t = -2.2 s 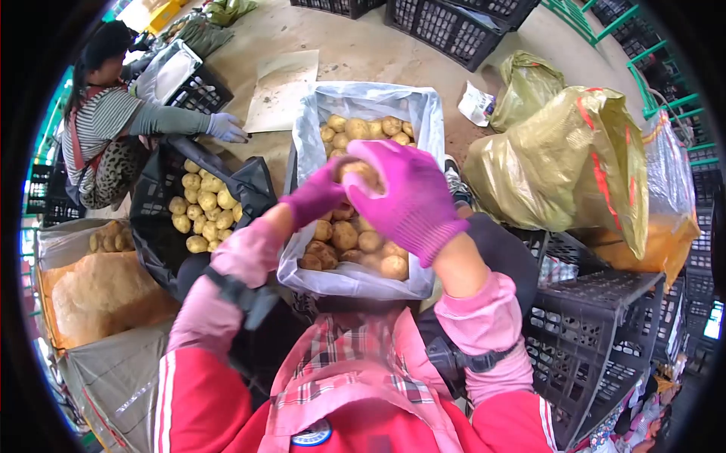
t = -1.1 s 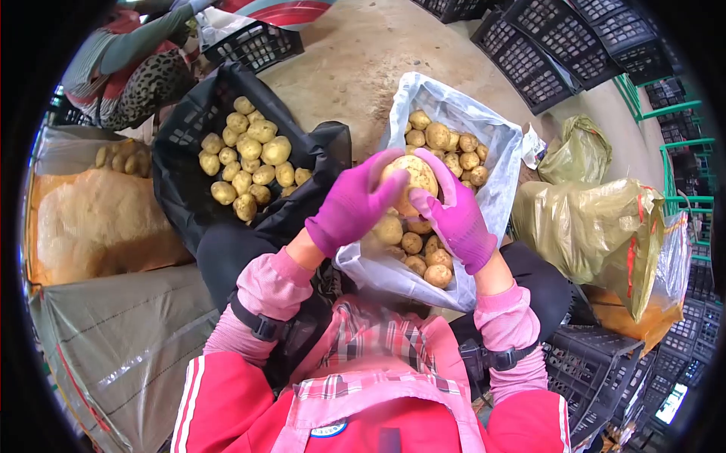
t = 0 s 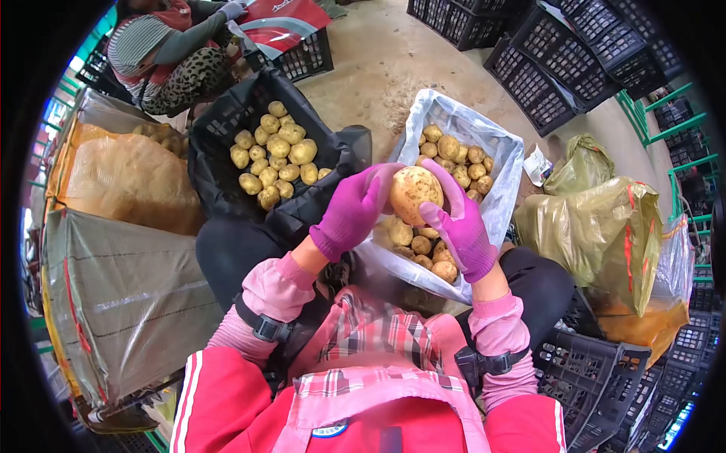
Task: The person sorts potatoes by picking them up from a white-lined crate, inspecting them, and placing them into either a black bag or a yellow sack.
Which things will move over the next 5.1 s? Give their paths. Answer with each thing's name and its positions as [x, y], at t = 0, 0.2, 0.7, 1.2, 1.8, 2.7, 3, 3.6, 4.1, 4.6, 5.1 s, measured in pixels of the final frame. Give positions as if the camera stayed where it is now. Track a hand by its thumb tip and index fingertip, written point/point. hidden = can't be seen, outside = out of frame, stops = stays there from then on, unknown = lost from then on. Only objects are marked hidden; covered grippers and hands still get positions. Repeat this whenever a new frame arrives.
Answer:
yellow potato: [416, 195] [424, 226] [435, 274] [655, 235] hidden hidden hidden hidden hidden hidden hidden
yellow potato: hidden hidden hidden hidden hidden [455, 160] [452, 170] [481, 191] [465, 193] [446, 193] hidden
yellow woven sack: [590, 238] [590, 238] [590, 238] [590, 238] [590, 238] [611, 238] [616, 244] [597, 236] stops
left hand: [396, 176]/[403, 170] [413, 219]/[409, 188] [406, 258]/[409, 234] [405, 256]/[409, 241] [426, 209]/[419, 196] [454, 158]/[453, 146] [445, 166]/[453, 148] [478, 191]/[473, 163] [446, 172]/[458, 188] [442, 178]/[449, 168] [393, 162]/[390, 147]
right hand: [421, 205]/[426, 166] [427, 239]/[436, 192] [430, 296]/[453, 238] [653, 236]/[664, 233] [530, 204]/[534, 182] [608, 284]/[614, 278] [616, 241]/[624, 243] [477, 205]/[489, 177] [456, 211]/[476, 173] [466, 193]/[465, 174] [563, 176]/[557, 155]

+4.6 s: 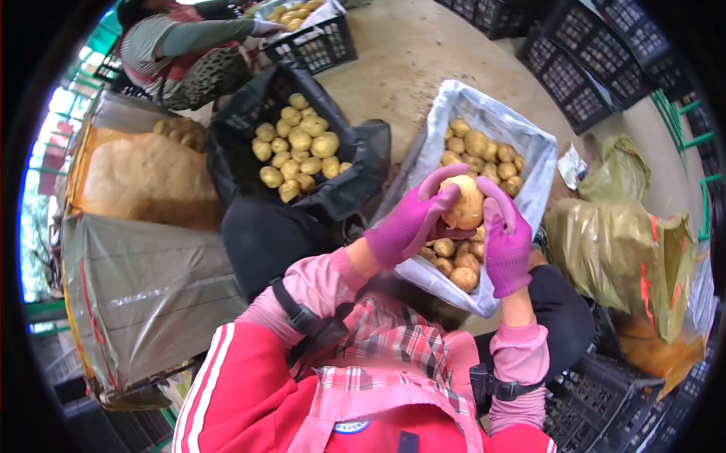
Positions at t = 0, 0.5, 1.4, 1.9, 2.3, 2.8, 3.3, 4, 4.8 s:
yellow potato: hidden hidden [475, 200] [456, 202] [461, 203] [465, 203] [469, 202] [452, 209] [470, 217]
left hand: [455, 186]/[467, 172] [408, 162]/[406, 145] [466, 180]/[481, 201] [439, 223]/[438, 200] [449, 215]/[458, 191] [457, 201]/[461, 189] [457, 199]/[462, 186] [445, 194]/[445, 188] [462, 203]/[474, 199]
right hand: [483, 203]/[484, 180] [596, 194]/[591, 167] [513, 232]/[534, 187] [444, 212]/[463, 176] [458, 209]/[474, 175] [466, 220]/[480, 182] [478, 216]/[483, 176] [446, 225]/[466, 188] [483, 206]/[489, 185]

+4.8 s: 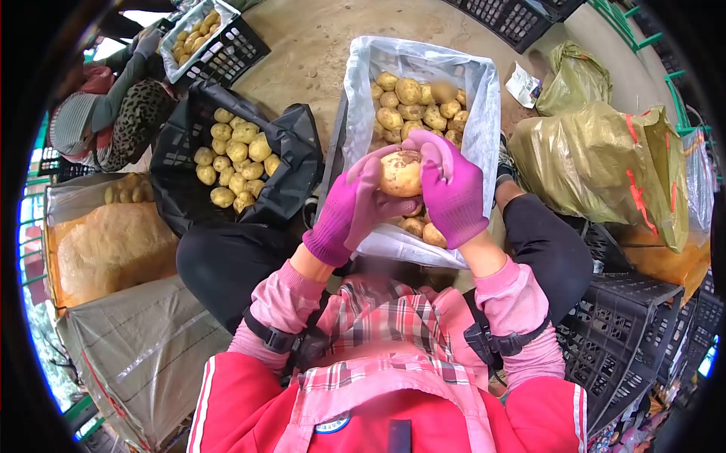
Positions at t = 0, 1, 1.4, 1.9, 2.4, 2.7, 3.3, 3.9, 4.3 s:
yellow potato: [402, 173] [402, 169] [396, 162] [400, 164] [387, 162] [391, 168] [393, 171] [362, 162] hidden
left hand: [384, 163]/[402, 152] [400, 181]/[389, 139] [385, 166]/[385, 135] [395, 191]/[390, 134] [392, 193]/[377, 134] [392, 198]/[386, 141] [397, 201]/[388, 142] [348, 162]/[349, 134] [230, 165]/[243, 160]
right hand: [411, 157]/[414, 131] [422, 145]/[411, 128] [416, 143]/[404, 135] [396, 157]/[400, 131] [395, 180]/[398, 136] [403, 187]/[400, 139] [414, 175]/[410, 137] [418, 160]/[411, 130] [498, 101]/[489, 69]

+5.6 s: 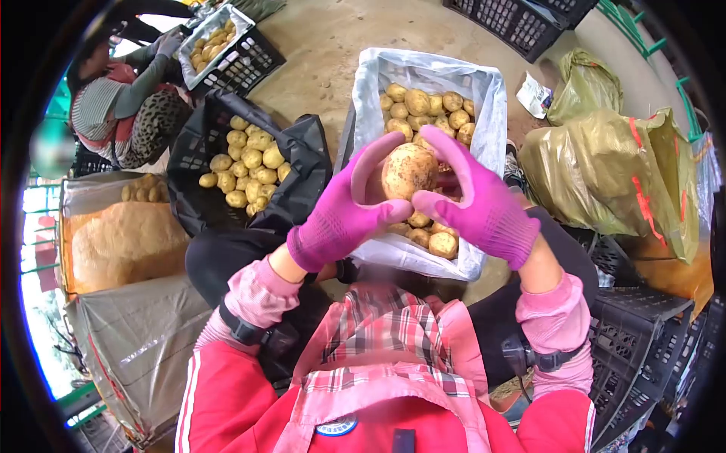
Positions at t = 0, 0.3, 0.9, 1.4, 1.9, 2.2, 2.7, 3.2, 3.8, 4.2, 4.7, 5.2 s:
yellow potato: [410, 173] [395, 171] [384, 156] [354, 168] hidden hidden hidden hidden hidden hidden hidden hidden
yellow potato: hidden hidden hidden hidden hidden hidden [392, 192] [375, 173] [373, 159] [371, 158] [278, 146] hidden
left hand: [410, 208]/[400, 140] [411, 205]/[386, 140] [372, 166]/[393, 141] [327, 148]/[377, 151] [416, 184]/[418, 178] [436, 252]/[440, 233] [377, 184]/[391, 174] [370, 179]/[365, 141] [339, 160]/[362, 135] [371, 184]/[359, 134] [264, 146]/[278, 139] [447, 215]/[446, 194]
right hand: [416, 203]/[428, 135] [404, 163]/[407, 137] [411, 136]/[403, 136] [402, 137]/[393, 139] [490, 98]/[457, 89] [514, 117]/[502, 115] [425, 187]/[428, 153] [366, 182]/[377, 142] [381, 162]/[385, 131] [369, 194]/[381, 127] [385, 153]/[379, 132] [530, 111]/[511, 84]

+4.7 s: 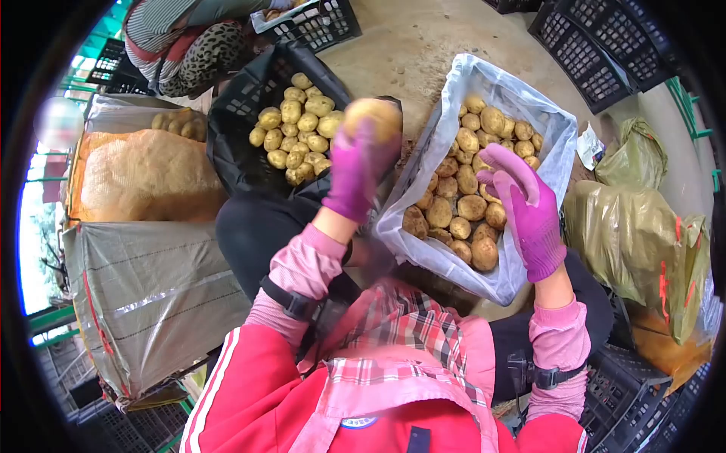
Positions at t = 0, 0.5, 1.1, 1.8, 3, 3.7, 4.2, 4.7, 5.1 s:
large yellow potato: [484, 254] [484, 254] [506, 210] [478, 191] [482, 177] [478, 196] [309, 145] hidden hidden
yellow potato: hidden hidden hidden hidden hidden hidden [538, 240] [547, 225] [551, 217]
left hand: [361, 117]/[371, 114] [498, 238]/[500, 218] [504, 191]/[497, 197] [463, 196]/[460, 160] [456, 155]/[457, 143] [478, 192]/[478, 156] [319, 142]/[312, 134] [493, 226]/[503, 208] [519, 226]/[511, 211]
right hand: [497, 175]/[492, 151] [638, 205]/[631, 176] [587, 218]/[588, 182] [513, 171]/[503, 168] [499, 192]/[502, 147] [508, 184]/[496, 166] [579, 167]/[569, 142] [656, 224]/[646, 193] [637, 209]/[634, 184]

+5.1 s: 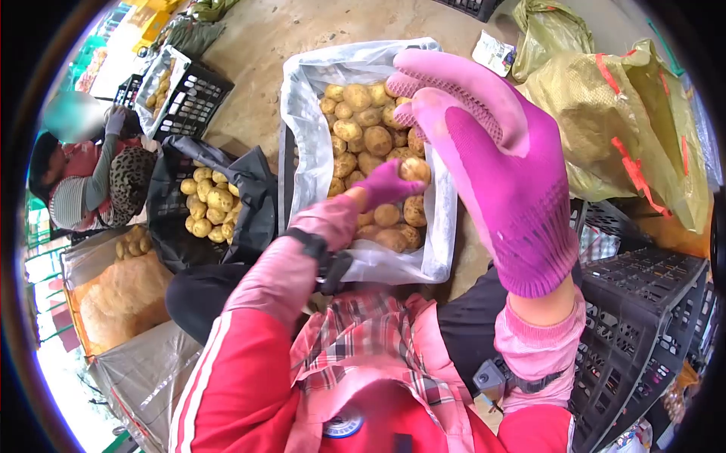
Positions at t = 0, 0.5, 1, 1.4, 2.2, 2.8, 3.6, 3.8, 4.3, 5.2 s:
yellow potato: [414, 171] [144, 328] [129, 276] [119, 287] [139, 291] [162, 287] [134, 296] [156, 291] [184, 251] hidden
yellow potato: [358, 205] [358, 205] [358, 205] [358, 205] [358, 205] [358, 205] [358, 205] [358, 205] [358, 205] [394, 175]
left hand: [424, 188]/[413, 175] [271, 229]/[294, 190] [260, 226]/[255, 166] [233, 196]/[252, 172] [258, 211]/[273, 173] [260, 203]/[312, 198] [256, 216]/[291, 201] [282, 219]/[305, 203] [211, 220]/[224, 202] [405, 185]/[386, 166]
right hand: [421, 100]/[410, 67] [278, 214]/[289, 173] [275, 167]/[287, 151] [247, 236]/[269, 166] [265, 184]/[273, 160] [271, 193]/[280, 183] [245, 220]/[256, 189] [259, 209]/[263, 192] [293, 137]/[295, 99] [439, 90]/[438, 55]

